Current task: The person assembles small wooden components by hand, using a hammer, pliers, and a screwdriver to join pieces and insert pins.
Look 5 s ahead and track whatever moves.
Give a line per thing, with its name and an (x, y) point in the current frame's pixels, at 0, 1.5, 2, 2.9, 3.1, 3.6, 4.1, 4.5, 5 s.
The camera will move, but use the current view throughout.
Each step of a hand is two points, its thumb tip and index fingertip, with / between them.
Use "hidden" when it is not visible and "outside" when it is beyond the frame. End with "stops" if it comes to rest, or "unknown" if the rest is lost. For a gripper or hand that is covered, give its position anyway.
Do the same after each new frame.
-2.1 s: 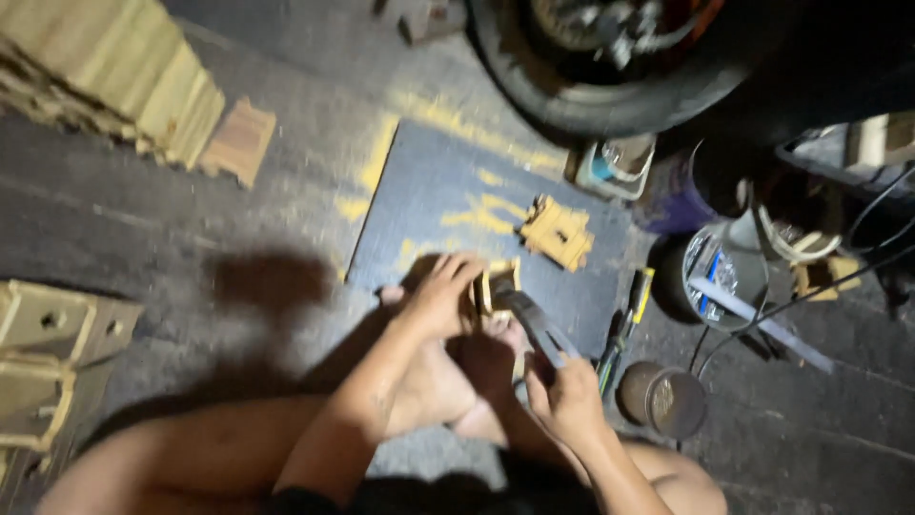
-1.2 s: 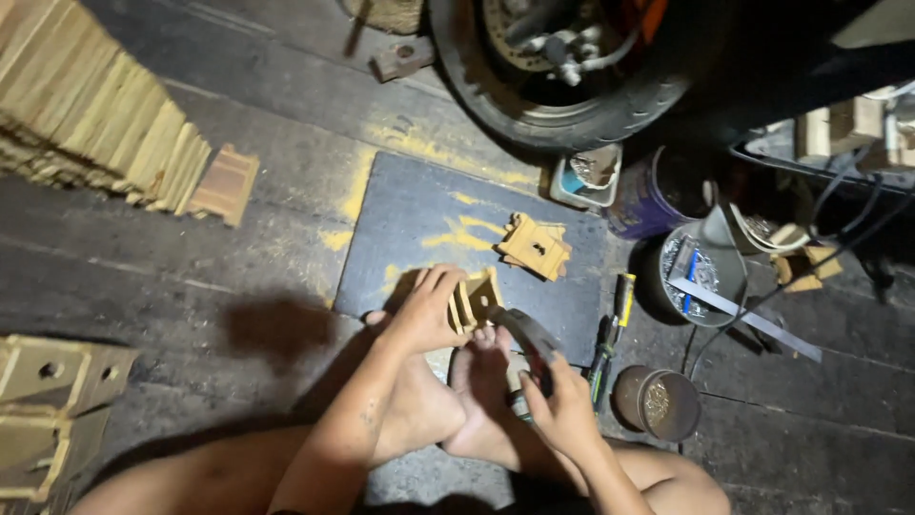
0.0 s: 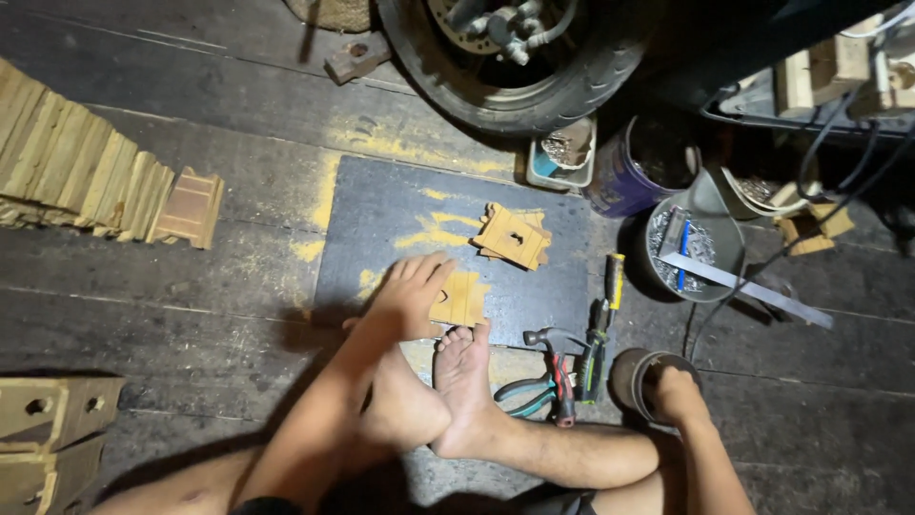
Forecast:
claw hammer with red and black handle: (559, 373) (559, 373) (559, 373) (559, 373) (563, 365) (562, 364) (504, 347) (507, 346) (522, 352)
left hand: (441, 324)/(453, 261) (458, 331)/(457, 266) (454, 328)/(457, 268) (456, 328)/(457, 269) (457, 330)/(455, 269) (456, 331)/(454, 269) (443, 326)/(456, 269) stops
right hand: (649, 394)/(663, 388) (535, 339)/(533, 334) (468, 328)/(469, 312) (478, 337)/(496, 328) (536, 395)/(570, 374) (555, 395)/(562, 377) (487, 379)/(487, 359) (499, 379)/(495, 353) (511, 389)/(507, 362)

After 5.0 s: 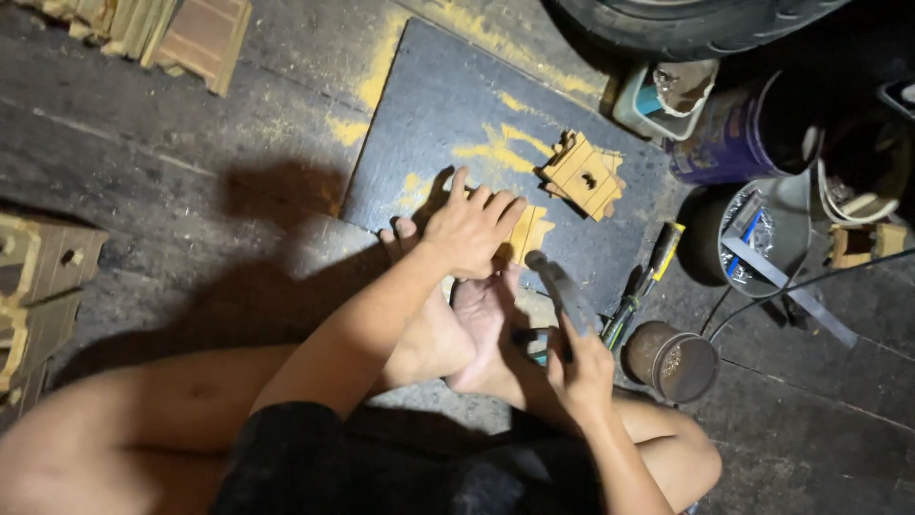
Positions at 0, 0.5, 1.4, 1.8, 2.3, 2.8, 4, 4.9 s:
claw hammer with red and black handle: (563, 303) (554, 298) (569, 313) (538, 299) (543, 283) (542, 288) (562, 310) (562, 310)
small wooden box assembly: (520, 232) (521, 230) (519, 234) (523, 230) (523, 230) (524, 231) (513, 226) (501, 224)
teal-handled cutting pliers: (539, 346) (539, 346) (539, 346) (539, 346) (539, 346) (539, 346) (539, 346) (604, 331)
left hand: (488, 253)/(523, 199) (492, 262)/(526, 200) (498, 271)/(524, 198) (485, 256)/(525, 198) (487, 266)/(523, 196) (487, 249)/(523, 195) (518, 258)/(515, 180) (482, 268)/(496, 189)
right hand: (551, 340)/(558, 313) (554, 342)/(559, 308) (550, 352)/(570, 329) (535, 344)/(539, 317) (558, 322)/(543, 289) (567, 331)/(549, 299) (558, 338)/(573, 315) (602, 351)/(576, 304)

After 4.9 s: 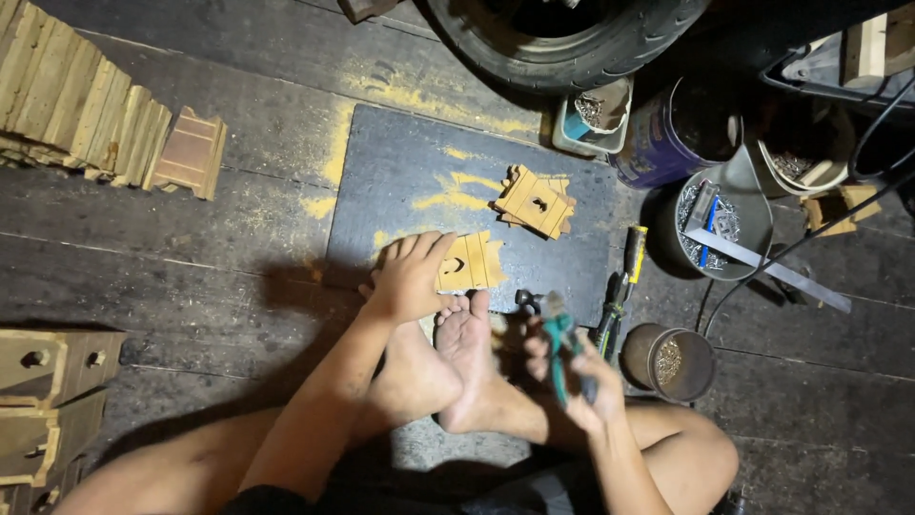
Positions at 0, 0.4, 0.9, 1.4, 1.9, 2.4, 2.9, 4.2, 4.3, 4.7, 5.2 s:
teal-handled cutting pliers: (560, 340) (549, 355) (508, 319) (503, 312) (566, 302) (585, 303) (587, 306) (588, 318) stops
left hand: (458, 306)/(455, 233) (470, 297)/(465, 231) (467, 300)/(470, 232) (467, 300)/(469, 235) (473, 300)/(467, 236) (478, 296)/(482, 233) (458, 295)/(455, 238) (453, 306)/(458, 245) (451, 310)/(457, 245) (466, 310)/(456, 238) (464, 305)/(461, 241)
right hand: (571, 361)/(544, 322) (537, 381)/(552, 338) (513, 376)/(519, 336) (502, 370)/(513, 332) (555, 321)/(580, 299) (567, 332)/(585, 308) (562, 341)/(583, 312) (653, 367)/(673, 351) (671, 367)/(691, 354) (633, 366)/(642, 355) (664, 371)/(666, 369)

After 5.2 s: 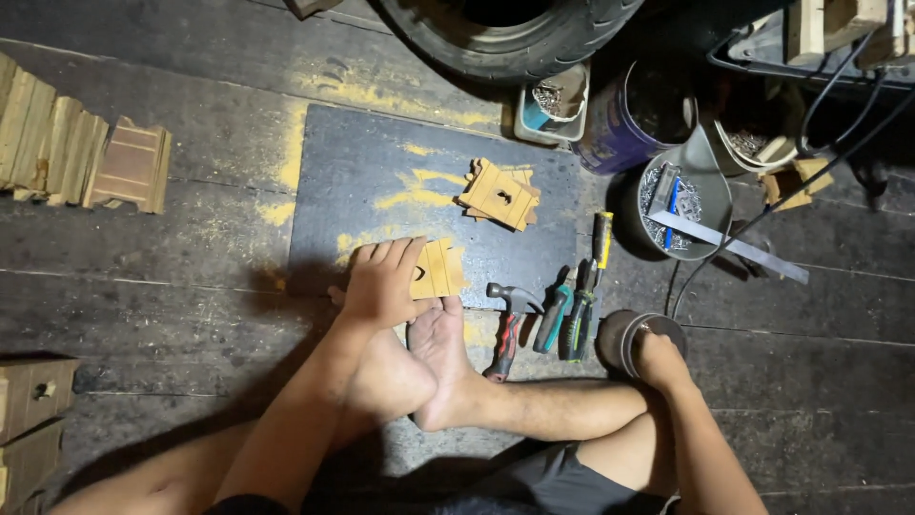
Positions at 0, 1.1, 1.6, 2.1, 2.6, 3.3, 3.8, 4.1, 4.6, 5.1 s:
right hand: (637, 351)/(638, 348) (645, 349)/(641, 341) (633, 349)/(641, 337) (641, 352)/(643, 352) (641, 344)/(647, 339) (492, 304)/(498, 293) (454, 298)/(460, 288) (449, 299)/(456, 291) (451, 305)/(457, 296) (491, 345)/(513, 328)

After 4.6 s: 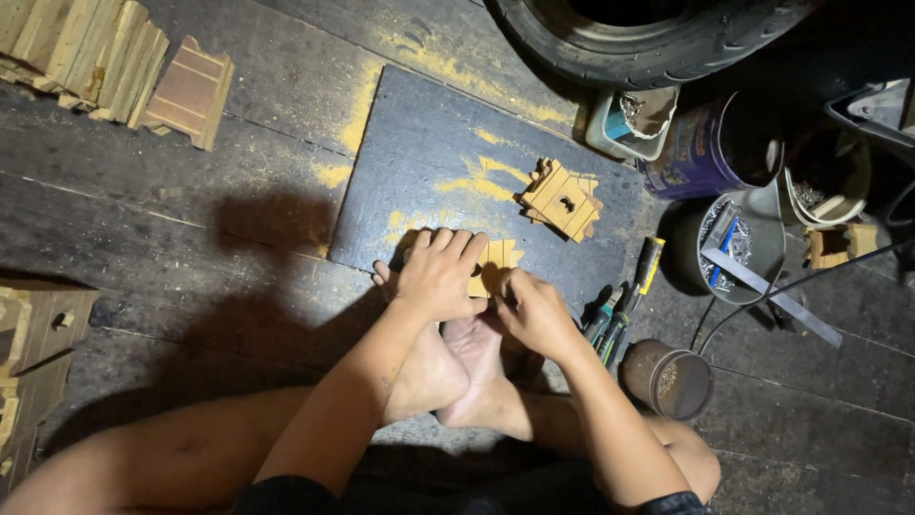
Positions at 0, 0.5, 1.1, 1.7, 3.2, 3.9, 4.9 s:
claw hammer with red and black handle: (544, 340) (542, 332) (578, 326) (541, 334) (523, 328) (530, 332) (567, 369)
left hand: (486, 300)/(485, 234) (490, 307)/(483, 235) (491, 308)/(480, 236) (467, 293)/(483, 234) (468, 300)/(480, 238) (461, 296)/(482, 233) (474, 307)/(488, 235)
right hand: (497, 307)/(506, 299) (523, 351)/(548, 338) (554, 347)/(575, 313) (527, 364)/(537, 352) (514, 353)/(521, 344) (523, 373)/(526, 354) (548, 386)/(566, 347)

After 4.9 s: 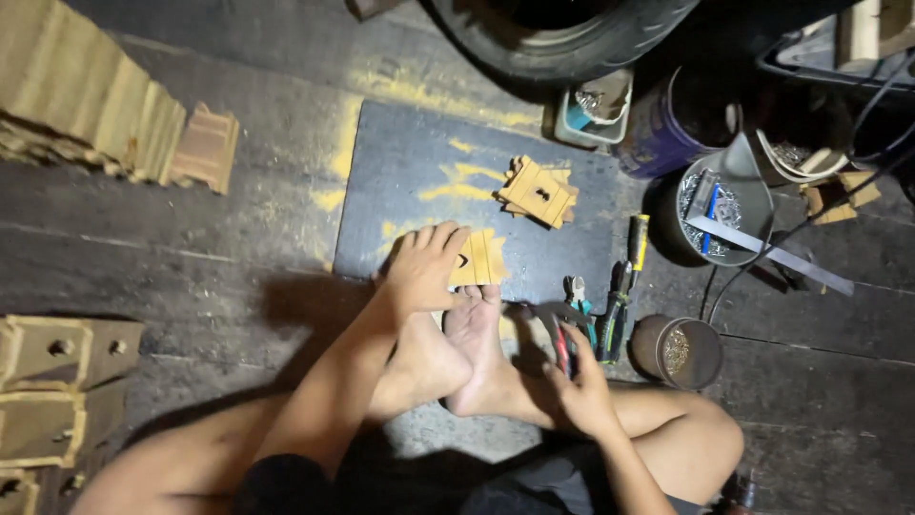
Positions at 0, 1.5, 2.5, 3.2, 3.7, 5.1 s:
claw hammer with red and black handle: (562, 343) (576, 340) (469, 258) (567, 255) (522, 244) (469, 276)
small wooden box assembly: (473, 259) (480, 255) (467, 249) (477, 243) (468, 263) (442, 263)
grooved wooden side panel without a hole: hidden (488, 264) (467, 247) (477, 241) hidden (543, 267)
left hand: (467, 297)/(470, 229) (472, 250)/(452, 230) (433, 245)/(424, 226) (481, 282)/(471, 210) (462, 301)/(464, 234) (424, 276)/(430, 247)
right hand: (550, 365)/(563, 326) (559, 363)/(586, 320) (473, 289)/(466, 254) (542, 268)/(564, 254) (496, 251)/(512, 236) (475, 315)/(475, 288)

